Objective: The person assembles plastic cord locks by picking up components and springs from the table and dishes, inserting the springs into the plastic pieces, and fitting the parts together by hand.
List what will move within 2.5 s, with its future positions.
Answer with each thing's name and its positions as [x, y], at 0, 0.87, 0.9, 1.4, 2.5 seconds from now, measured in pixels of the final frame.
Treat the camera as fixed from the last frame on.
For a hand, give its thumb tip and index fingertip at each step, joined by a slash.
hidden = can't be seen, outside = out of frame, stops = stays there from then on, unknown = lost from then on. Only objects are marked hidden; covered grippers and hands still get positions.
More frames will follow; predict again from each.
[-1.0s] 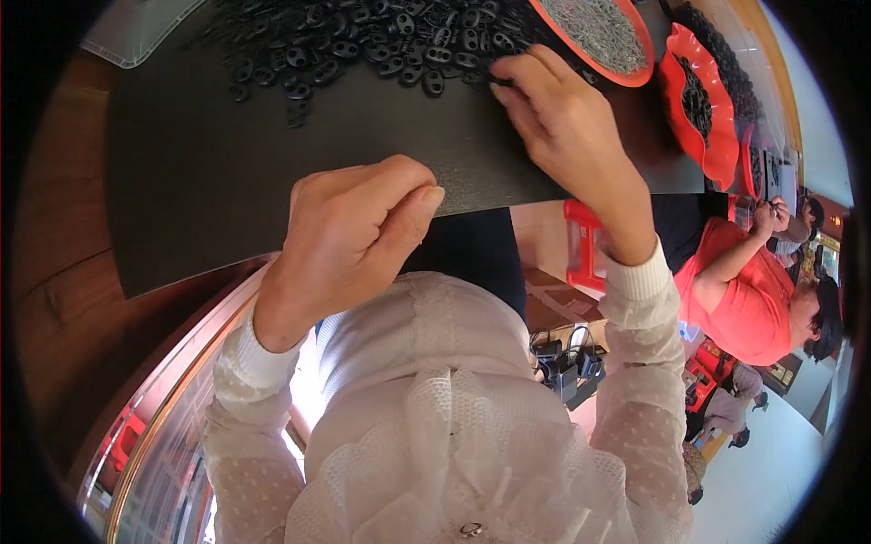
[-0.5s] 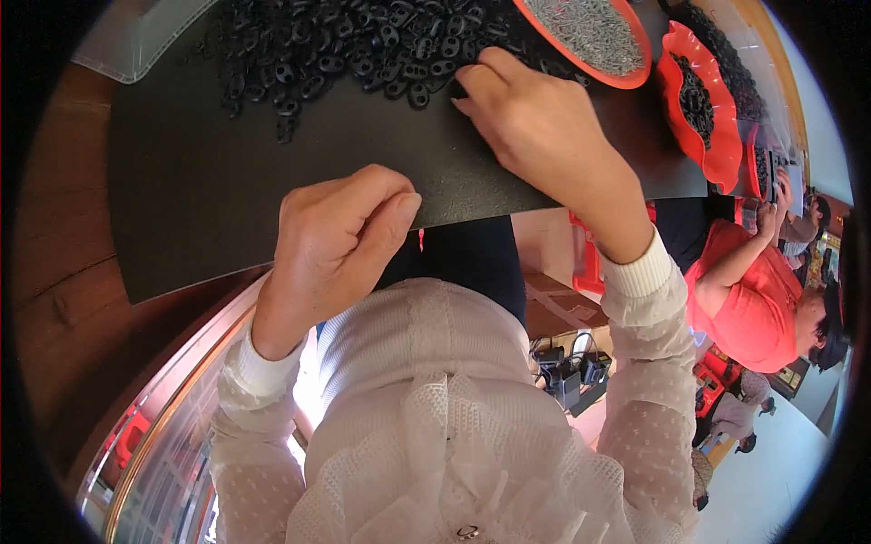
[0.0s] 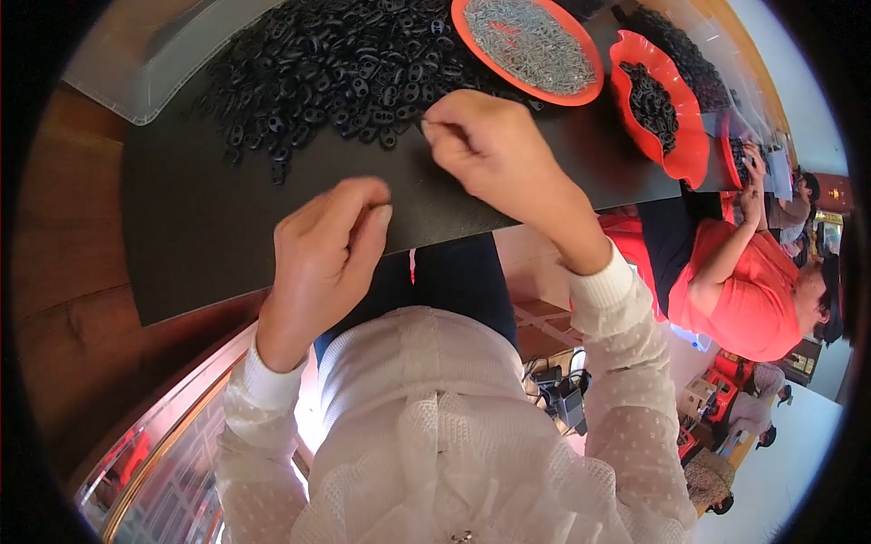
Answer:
left hand: [384, 216]/[379, 202] [388, 209]/[391, 212] [387, 210]/[390, 213] stops
right hand: [438, 136]/[441, 131] [398, 192]/[419, 193] [397, 197]/[419, 194] [407, 210]/[417, 204] [416, 85]/[412, 80]

